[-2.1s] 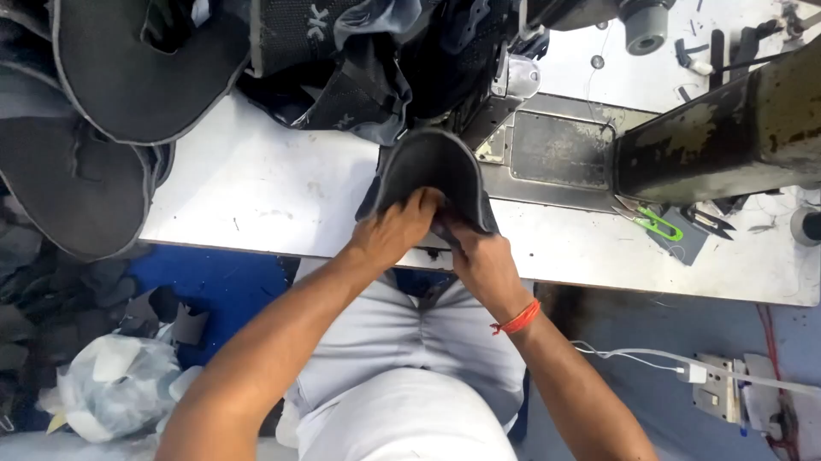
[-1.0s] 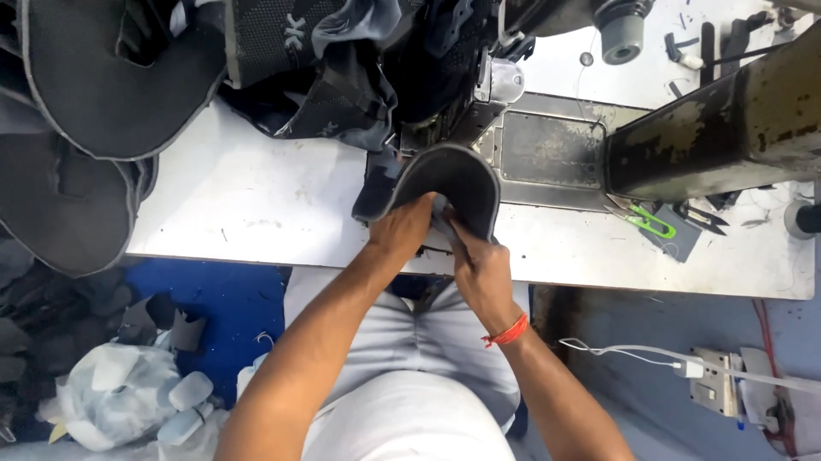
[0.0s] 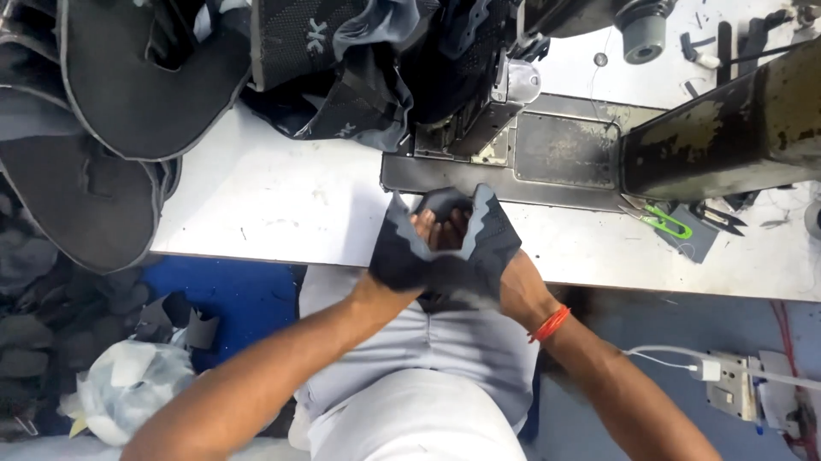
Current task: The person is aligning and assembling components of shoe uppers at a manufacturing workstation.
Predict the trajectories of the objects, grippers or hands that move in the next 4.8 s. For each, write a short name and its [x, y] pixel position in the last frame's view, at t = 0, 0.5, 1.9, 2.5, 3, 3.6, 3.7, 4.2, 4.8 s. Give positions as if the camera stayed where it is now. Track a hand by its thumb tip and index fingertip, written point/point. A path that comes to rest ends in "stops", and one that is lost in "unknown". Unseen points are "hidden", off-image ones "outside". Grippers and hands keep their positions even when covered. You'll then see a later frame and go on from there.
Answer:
black knit shoe upper with grey trim: [445, 250] [450, 218] [412, 204] [431, 221] [443, 216] [442, 222] [437, 221] [426, 232] [429, 237]
left hand: [419, 251]/[432, 222] [417, 268]/[430, 245] [417, 214]/[430, 181] [426, 234]/[444, 203] [446, 219]/[458, 194] [450, 217]/[452, 188] [444, 215]/[452, 187] [415, 241]/[429, 206] [414, 249]/[421, 224]
right hand: [465, 272]/[451, 222] [464, 241]/[461, 226] [462, 221]/[464, 216] [465, 253]/[454, 225] [484, 243]/[479, 225] [475, 238]/[469, 218] [472, 244]/[466, 228] [433, 277]/[474, 289] [444, 259]/[440, 240]

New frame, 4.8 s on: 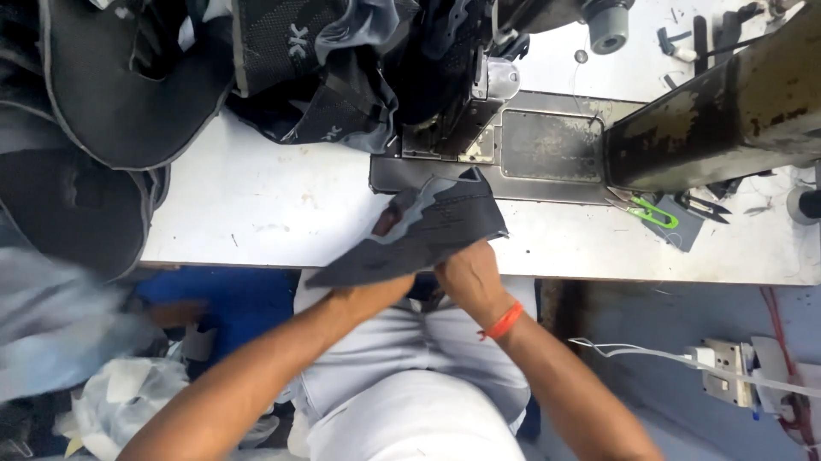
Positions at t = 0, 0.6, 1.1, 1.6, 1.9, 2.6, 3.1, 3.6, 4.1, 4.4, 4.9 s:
black knit shoe upper with grey trim: [421, 233] [409, 229] [456, 223] [472, 217] [471, 215] [473, 202] [474, 199] [465, 206] [471, 211] [467, 209] [466, 222]
left hand: [406, 246]/[413, 221] [432, 269]/[438, 246] [481, 248]/[456, 187] [430, 247]/[427, 239] [434, 246]/[426, 223] [429, 236]/[436, 213] [427, 233]/[440, 212] [426, 239]/[437, 220] [423, 251]/[442, 218] [448, 282]/[440, 234] [430, 305]/[417, 286]
right hand: [437, 255]/[432, 236] [462, 228]/[444, 195] [511, 236]/[501, 215] [485, 241]/[466, 210] [477, 235]/[460, 208] [466, 208]/[460, 183] [460, 206]/[462, 184] [474, 216]/[460, 195] [474, 242]/[457, 217] [476, 259]/[449, 239] [427, 273]/[422, 256]

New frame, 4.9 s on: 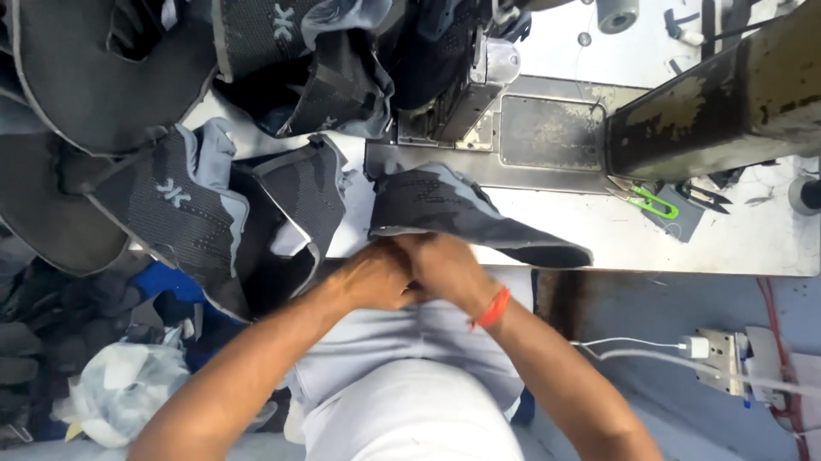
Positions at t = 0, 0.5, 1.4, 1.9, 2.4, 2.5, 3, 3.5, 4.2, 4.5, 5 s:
black knit shoe upper with grey trim: [462, 215] [533, 187] [570, 123] stops
black knit shoe upper with grey lining: [177, 214] [177, 214] [177, 214] [182, 243] [96, 235] [99, 237] [289, 263] [453, 277] [415, 250] [424, 260] [415, 238]
black shoe upper with white padding: [293, 211] [293, 211] [293, 211] [279, 231] [215, 236] [222, 233] [208, 215] stops
left hand: [425, 300]/[412, 280] [428, 299]/[452, 259] [254, 268]/[172, 244] [184, 257]/[159, 239] [137, 265]/[99, 241] [129, 271]/[93, 246] [257, 322]/[238, 263] [388, 279]/[439, 256] [390, 321]/[403, 283] [367, 351]/[404, 322] [408, 305]/[390, 297]
right hand: [421, 268]/[417, 250] [598, 182]/[602, 172] [303, 246]/[355, 163] [301, 258]/[328, 170] [247, 252]/[278, 181] [261, 230]/[264, 218] [364, 217]/[346, 187] [512, 284]/[523, 248] [550, 331]/[540, 279] [532, 372]/[477, 278] [531, 258]/[526, 252]

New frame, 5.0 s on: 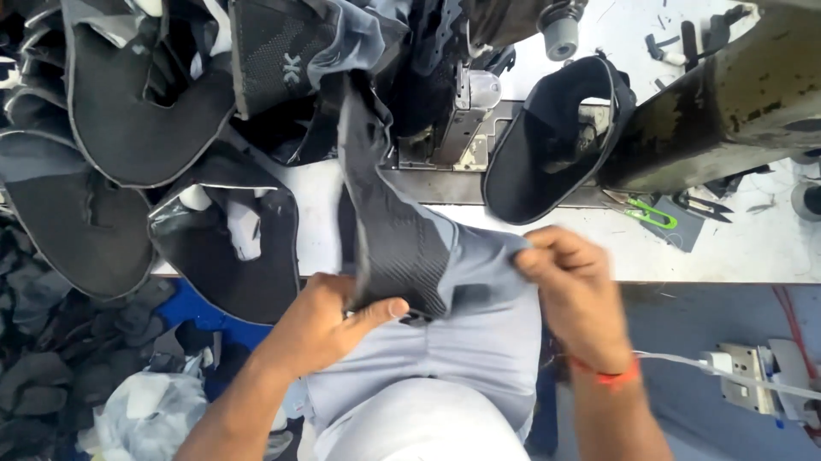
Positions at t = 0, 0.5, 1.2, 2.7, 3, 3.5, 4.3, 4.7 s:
black knit shoe upper with grey lining: [408, 250] [412, 240] [373, 241] [370, 232] [357, 242] [384, 287] [364, 321] [379, 296]
left hand: [403, 312]/[389, 307] [397, 350]/[442, 334] [351, 347]/[402, 334] [375, 333]/[411, 313] [364, 334]/[399, 320] [382, 342]/[415, 321] [375, 353]/[395, 321] [391, 389]/[410, 358]
right hand: [517, 265]/[513, 260] [497, 335]/[469, 314] [488, 331]/[488, 339] [470, 233]/[468, 247] [468, 279]/[451, 272] [489, 275]/[477, 274] [524, 224]/[505, 238] [510, 207]/[498, 222]

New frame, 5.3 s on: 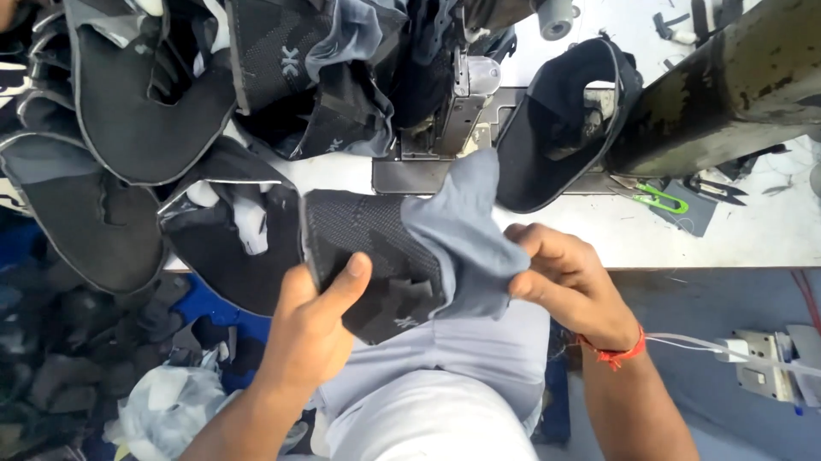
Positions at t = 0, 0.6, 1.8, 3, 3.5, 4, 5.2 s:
black knit shoe upper with grey lining: [410, 256] [379, 248] [451, 225] [422, 184] [439, 185] [445, 182] [424, 156]
left hand: [365, 279]/[383, 275] [322, 232]/[356, 230] [438, 297]/[459, 244] [414, 234]/[422, 198] [412, 231]/[407, 232] [409, 236]/[415, 221] [438, 233]/[426, 201]
right hand: [508, 295]/[516, 282] [481, 300]/[492, 281] [512, 208]/[537, 237] [439, 239]/[417, 213] [450, 210]/[447, 193] [451, 216]/[450, 199] [432, 190]/[427, 187]

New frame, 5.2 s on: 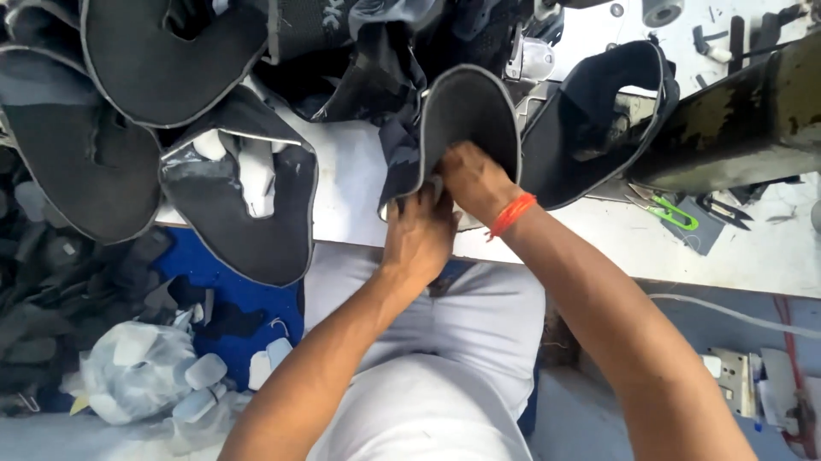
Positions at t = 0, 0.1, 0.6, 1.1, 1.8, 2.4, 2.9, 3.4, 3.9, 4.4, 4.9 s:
black knit shoe upper with grey lining: [452, 138] [452, 132] [466, 142] [463, 185] [482, 179] [444, 136] [444, 189] [465, 164] [461, 169] [471, 226] [479, 207]
left hand: [458, 220]/[449, 185] [457, 218]/[449, 187] [453, 225]/[442, 200] [450, 198]/[456, 183] [456, 220]/[453, 210] [421, 187]/[437, 166] [424, 235]/[435, 209] [453, 183]/[457, 164] [441, 201]/[447, 181] [444, 260]/[459, 219] [437, 253]/[450, 234]
right hand: [452, 175]/[447, 172] [449, 173]/[445, 168] [450, 170]/[446, 163] [458, 193]/[447, 198] [462, 207]/[459, 200] [464, 227]/[456, 194] [460, 230]/[449, 207] [476, 218]/[466, 189] [473, 222]/[462, 200] [473, 251]/[454, 212] [493, 224]/[486, 215]

